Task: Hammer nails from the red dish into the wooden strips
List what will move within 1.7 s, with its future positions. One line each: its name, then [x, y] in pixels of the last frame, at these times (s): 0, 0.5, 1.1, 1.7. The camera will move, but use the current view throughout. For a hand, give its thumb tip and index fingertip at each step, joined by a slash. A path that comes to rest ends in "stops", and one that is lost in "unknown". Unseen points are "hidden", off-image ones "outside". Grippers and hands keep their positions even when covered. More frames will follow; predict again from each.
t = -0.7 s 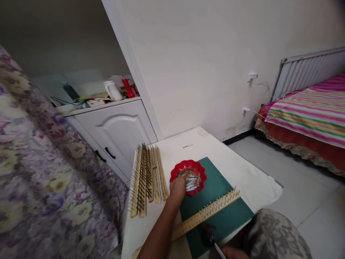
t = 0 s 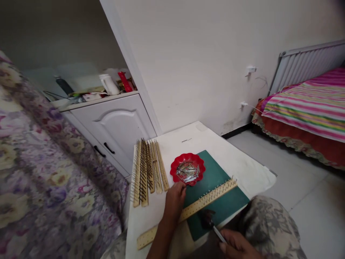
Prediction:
steel nail: [185, 186] hidden hidden [197, 202]
left hand: [184, 189]/[187, 191] [188, 209]/[192, 212] [191, 205]/[195, 207] [197, 202]/[198, 207]

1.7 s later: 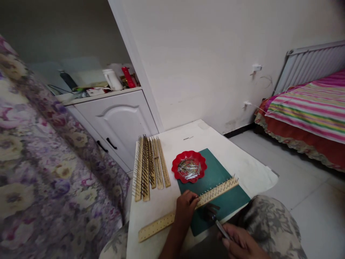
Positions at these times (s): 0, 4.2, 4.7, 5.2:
left hand: [198, 199]/[198, 203] [197, 201]/[201, 204] [202, 198]/[205, 200] [205, 195]/[207, 199]

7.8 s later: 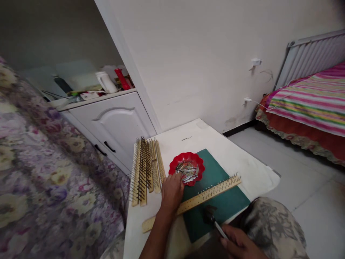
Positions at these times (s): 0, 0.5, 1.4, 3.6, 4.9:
steel nail: [182, 178] [196, 203] [200, 200] hidden hidden
left hand: [180, 181]/[182, 182] [192, 207]/[196, 210] [199, 201]/[201, 205] [185, 177]/[187, 177] [192, 207]/[196, 209]

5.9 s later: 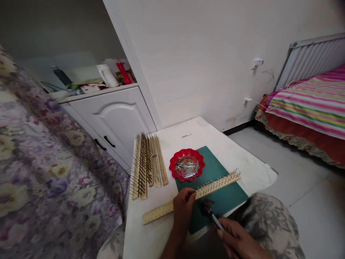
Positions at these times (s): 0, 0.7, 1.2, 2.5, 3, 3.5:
claw hammer: [211, 214] [211, 213] [205, 200] hidden hidden hidden
left hand: [194, 194]/[196, 196] [196, 196]/[198, 197] [193, 199]/[195, 202] [182, 172]/[182, 173] [183, 173]/[183, 174] [180, 180]/[182, 181]
right hand: [215, 228]/[221, 238] [216, 228]/[221, 240] [206, 212]/[207, 219] unknown

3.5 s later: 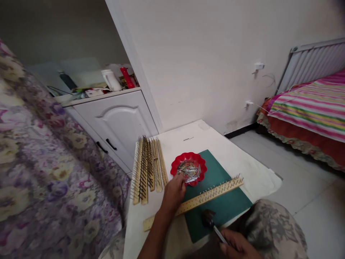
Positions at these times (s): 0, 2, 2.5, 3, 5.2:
steel nail: [184, 180] [195, 196] [198, 195] [198, 196] hidden
left hand: [182, 184]/[184, 186] [190, 204]/[194, 205] [196, 196]/[198, 198] [198, 198]/[200, 200] [185, 178]/[187, 179]

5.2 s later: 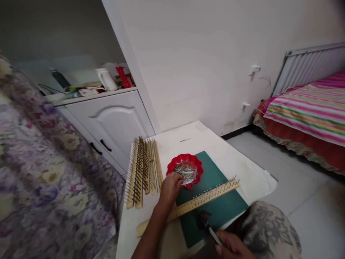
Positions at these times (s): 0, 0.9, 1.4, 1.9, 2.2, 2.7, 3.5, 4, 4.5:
claw hammer: [209, 228] hidden hidden hidden [209, 230] [212, 231] [212, 229] [210, 235] [196, 208]
steel nail: hidden hidden hidden hidden [176, 188] [185, 208] [190, 202] [192, 202] [191, 205]
left hand: [181, 181]/[183, 182] [183, 182]/[184, 182] [183, 181]/[184, 182] [182, 180]/[184, 180] [176, 189]/[178, 191] [184, 211]/[187, 213] [187, 206]/[190, 208] [191, 205]/[192, 208] [189, 205]/[187, 211]

